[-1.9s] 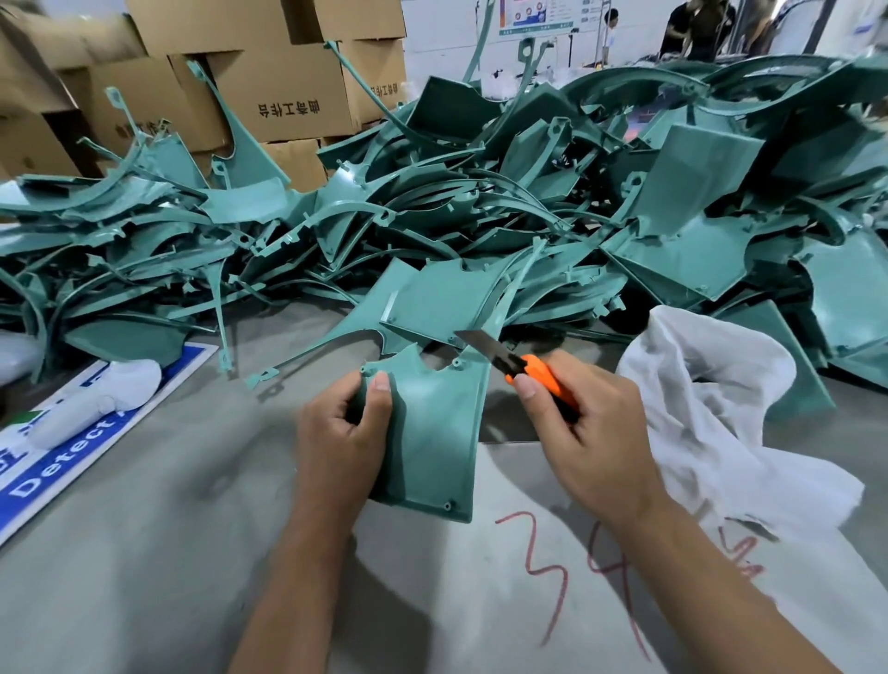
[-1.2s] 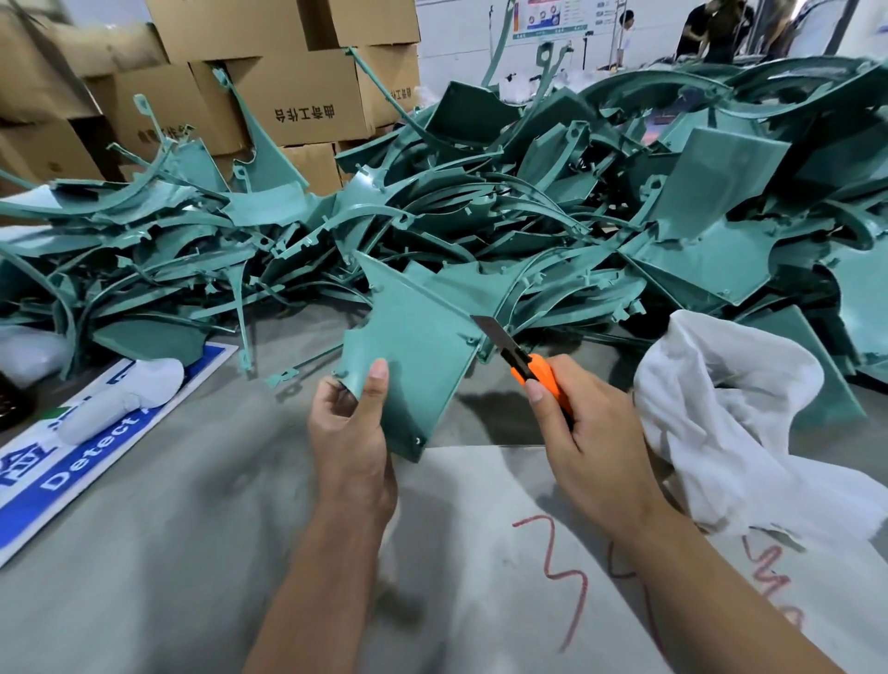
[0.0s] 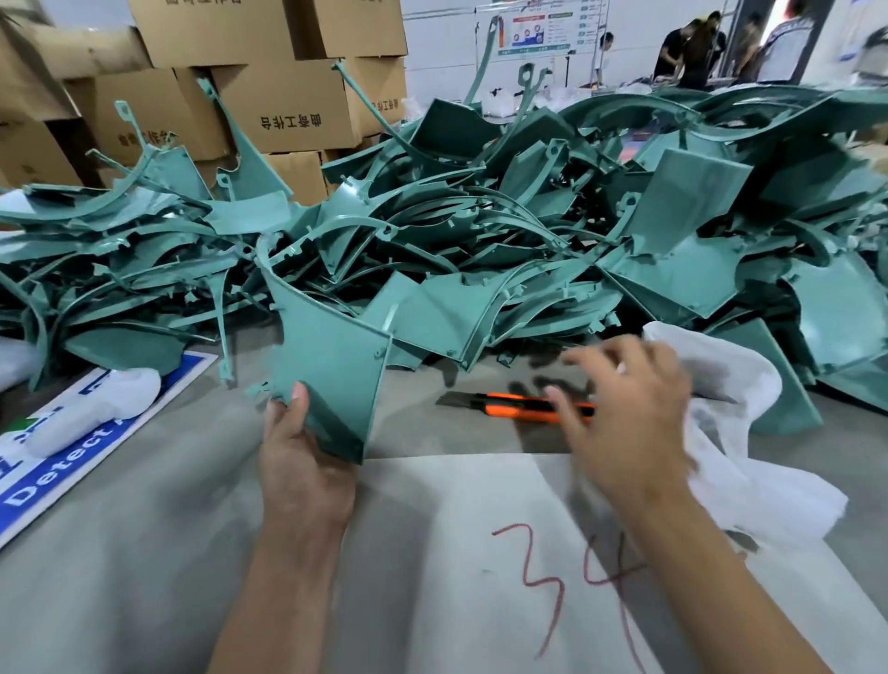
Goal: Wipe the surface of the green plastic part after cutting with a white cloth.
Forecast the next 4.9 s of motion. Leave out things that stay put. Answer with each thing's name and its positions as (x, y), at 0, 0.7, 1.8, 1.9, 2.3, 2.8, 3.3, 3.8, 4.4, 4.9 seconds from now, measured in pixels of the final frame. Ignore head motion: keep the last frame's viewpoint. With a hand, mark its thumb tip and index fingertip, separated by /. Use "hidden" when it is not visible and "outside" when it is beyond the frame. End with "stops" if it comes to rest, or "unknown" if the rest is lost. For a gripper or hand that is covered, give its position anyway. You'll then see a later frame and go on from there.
green plastic part: (330, 368) (432, 400) (443, 399) (420, 390) (442, 383) (464, 428) (485, 445) (451, 362) (444, 364) (471, 398)
white cloth: (735, 438) (702, 374) (533, 464) (514, 449) (492, 443) (537, 419) (561, 406) (563, 391) (552, 402) (641, 379)
left hand: (310, 384)/(309, 365) (398, 392)/(407, 379) (416, 385)/(398, 386) (397, 380)/(380, 389) (415, 387)/(402, 391) (451, 392)/(425, 406) (465, 407)/(446, 413) (486, 405)/(488, 389) (481, 404)/(479, 375) (482, 439)/(487, 430)
right hand: (544, 390)/(565, 365) (694, 381)/(710, 364) (515, 405)/(513, 421) (534, 422)/(498, 411) (472, 420)/(495, 419) (534, 382)/(558, 428) (556, 375)/(589, 415) (552, 386)/(545, 399) (538, 378)/(541, 396) (604, 358)/(605, 363)

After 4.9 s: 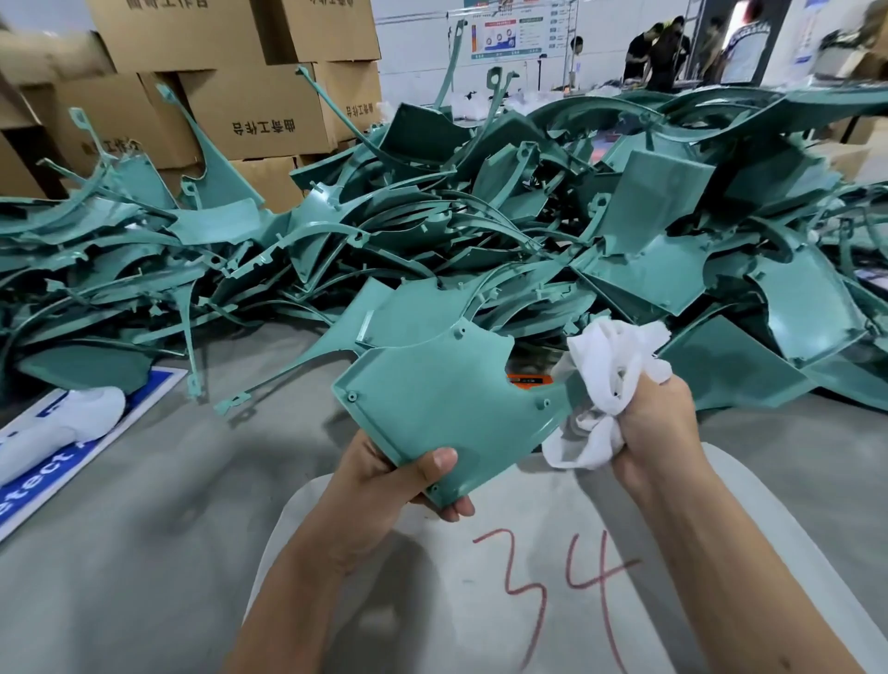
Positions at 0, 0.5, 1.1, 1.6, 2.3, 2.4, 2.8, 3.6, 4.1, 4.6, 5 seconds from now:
green plastic part: (444, 406) (412, 391) (281, 401) (349, 391) (409, 402) (407, 397) (410, 376) (425, 374) (348, 385) (342, 389) (430, 409)
white cloth: (608, 382) (627, 379) (507, 444) (511, 414) (466, 435) (461, 434) (442, 484) (447, 502) (456, 560) (506, 506) (493, 416)
left hand: (456, 447)/(462, 437) (418, 443)/(417, 436) (259, 415)/(318, 412) (320, 400)/(360, 412) (382, 413)/(398, 419) (373, 410)/(395, 419) (368, 407)/(398, 418) (381, 397)/(407, 415) (329, 399)/(352, 421) (362, 422)/(349, 437) (399, 415)/(429, 437)
right hand: (577, 360)/(578, 364) (608, 357)/(622, 381) (486, 416)/(486, 420) (503, 397)/(499, 411) (458, 428)/(454, 432) (451, 422)/(452, 429) (430, 469)/(452, 491) (429, 473)/(439, 508) (455, 539)/(473, 561) (489, 501)/(482, 507) (480, 421)/(496, 430)

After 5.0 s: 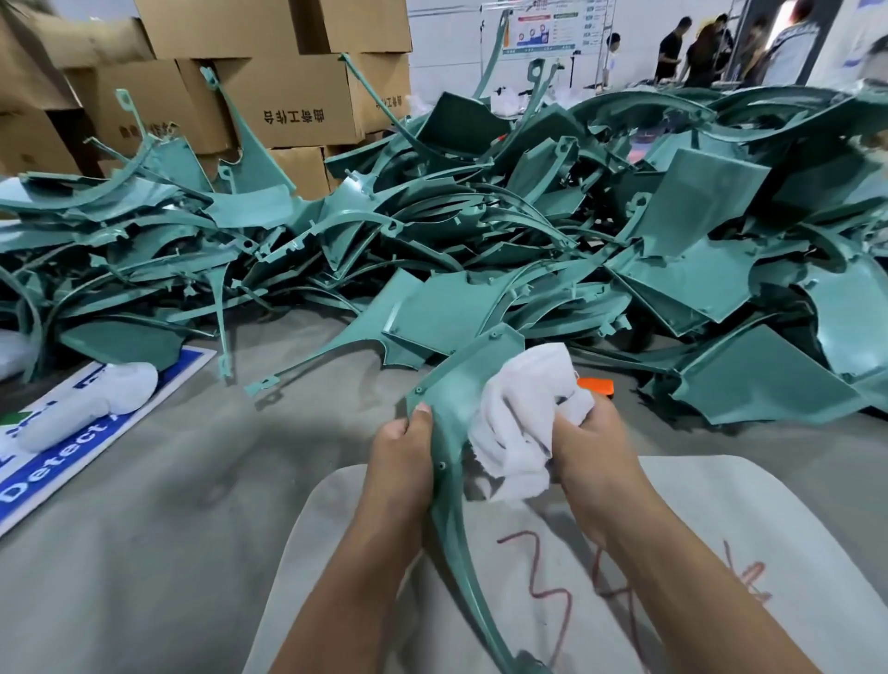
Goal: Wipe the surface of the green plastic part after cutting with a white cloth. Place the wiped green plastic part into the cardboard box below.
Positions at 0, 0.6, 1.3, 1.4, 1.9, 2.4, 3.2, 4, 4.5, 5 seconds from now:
green plastic part: (458, 403) (486, 410) (505, 482) (509, 509) (499, 472) (502, 425) (541, 334) (306, 460) outside outside
white cloth: (527, 414) (577, 421) (593, 437) (573, 440) (554, 425) (579, 415) (621, 379) (719, 478) stops
left hand: (426, 408)/(455, 432) (473, 450)/(467, 443) (464, 513)/(470, 486) (471, 527)/(474, 498) (470, 488)/(498, 489) (484, 464)/(480, 467) (535, 400)/(538, 410) (267, 508)/(297, 518) outside unknown
right hand: (513, 418)/(530, 428) (546, 407)/(555, 414) (557, 408)/(562, 420) (547, 414)/(545, 420) (534, 392)/(547, 401) (561, 380)/(559, 386) (585, 366)/(570, 369) (561, 426)/(620, 373) outside outside

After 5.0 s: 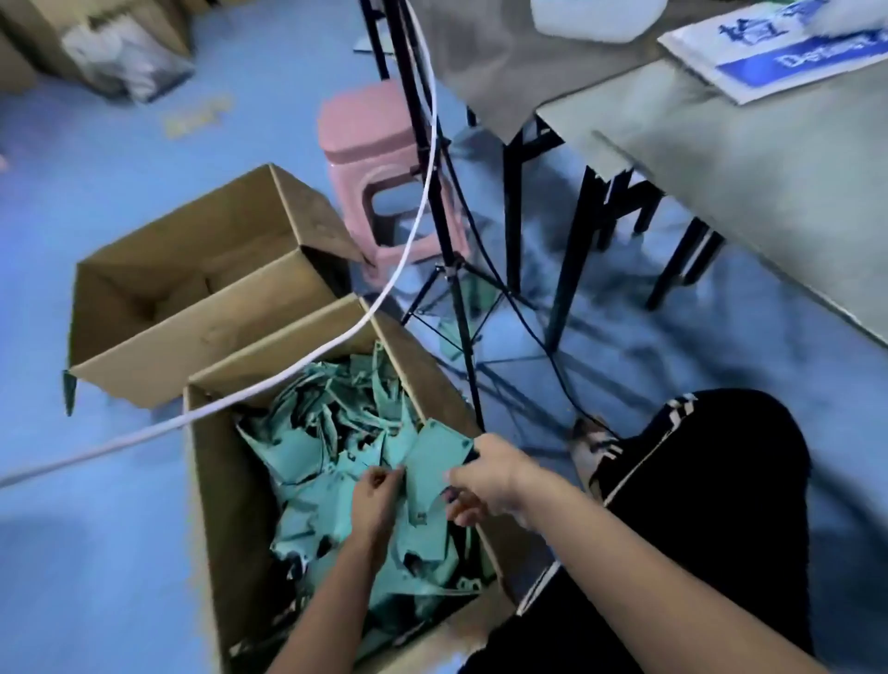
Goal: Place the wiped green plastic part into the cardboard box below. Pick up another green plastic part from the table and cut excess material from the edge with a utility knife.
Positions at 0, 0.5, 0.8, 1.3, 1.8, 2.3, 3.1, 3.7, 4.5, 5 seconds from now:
green plastic part: (433, 470) (415, 525) hidden hidden hidden hidden hidden hidden hidden hidden
left hand: (403, 469)/(398, 488) (379, 501)/(377, 512) (580, 298)/(586, 295) outside outside outside outside outside outside outside
right hand: (452, 482)/(451, 477) (468, 464)/(470, 470) (610, 340)/(587, 335) outside outside outside outside outside unknown

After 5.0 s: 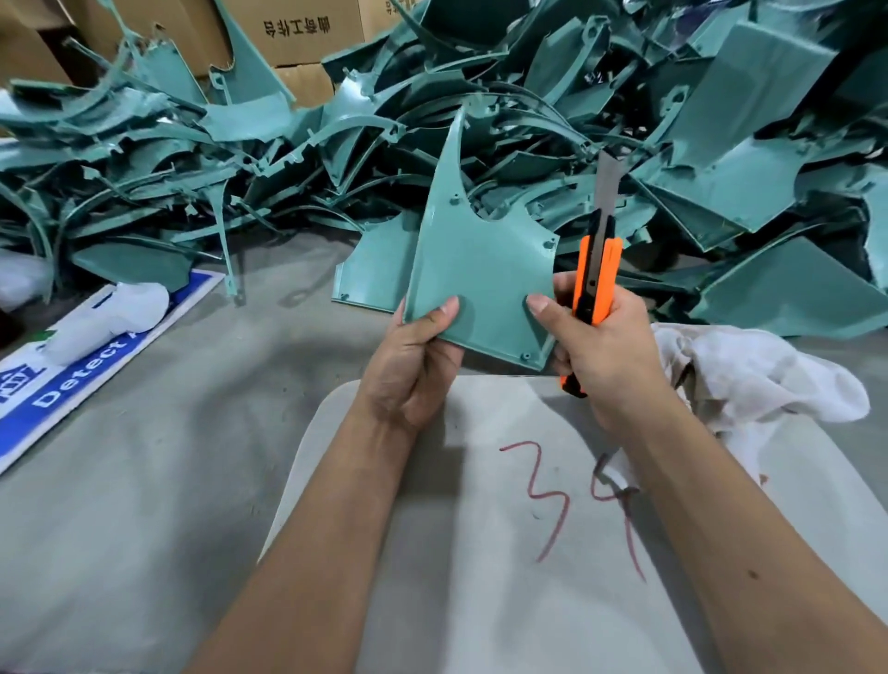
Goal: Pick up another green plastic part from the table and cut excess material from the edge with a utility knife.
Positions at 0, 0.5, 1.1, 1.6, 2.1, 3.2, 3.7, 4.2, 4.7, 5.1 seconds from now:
orange utility knife: (597, 278) (543, 282) (501, 328) (519, 307) (568, 280) (531, 298) (534, 301) (552, 296) (545, 300) (545, 296)
green plastic part: (479, 278) (424, 270) (437, 246) (442, 255) (450, 261) (465, 253) (473, 261) (472, 265) stops
left hand: (459, 305)/(461, 271) (432, 287)/(437, 261) (421, 281)/(419, 299) (427, 281)/(431, 288) (434, 281)/(422, 253) (451, 293)/(460, 298) (470, 320)/(487, 312) (471, 326)/(489, 316) (463, 324)/(482, 316) (470, 327)/(486, 320)
right hand: (531, 297)/(549, 293) (534, 282)/(533, 317) (488, 330)/(512, 358) (511, 310)/(536, 338) (562, 280)/(557, 299) (521, 295)/(528, 322) (522, 299)/(532, 324) (539, 289)/(549, 320) (537, 290)/(542, 316) (539, 290)/(539, 305)

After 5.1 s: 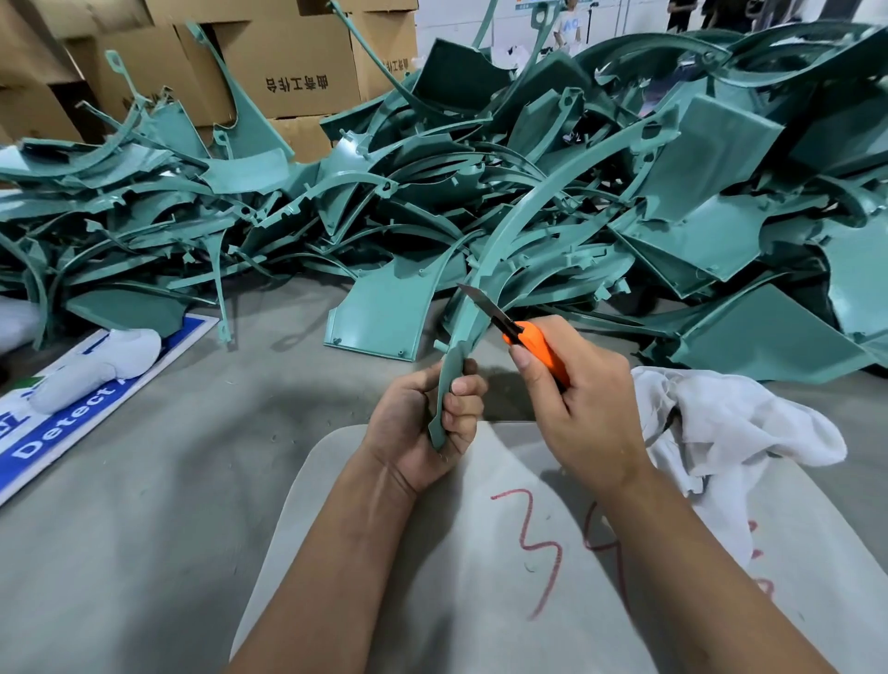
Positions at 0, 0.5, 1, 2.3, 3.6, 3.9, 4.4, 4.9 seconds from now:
orange utility knife: (530, 347) (564, 333) (513, 354) (501, 374) (490, 381) (487, 381) (490, 378) (544, 359)
green plastic part: (465, 317) (450, 292) (456, 306) (398, 304) (364, 295) (368, 294) (388, 297) (415, 290)
left hand: (460, 373)/(476, 366) (446, 355)/(453, 354) (456, 359)/(464, 360) (388, 323)/(369, 310) (358, 314)/(347, 299) (363, 314)/(353, 296) (377, 317)/(372, 298) (434, 320)/(416, 292)
right hand: (525, 339)/(526, 353) (557, 325)/(562, 359) (504, 348)/(513, 369) (487, 371)/(498, 386) (475, 373)/(483, 392) (477, 375)/(482, 391) (479, 371)/(480, 387) (484, 357)/(501, 356)

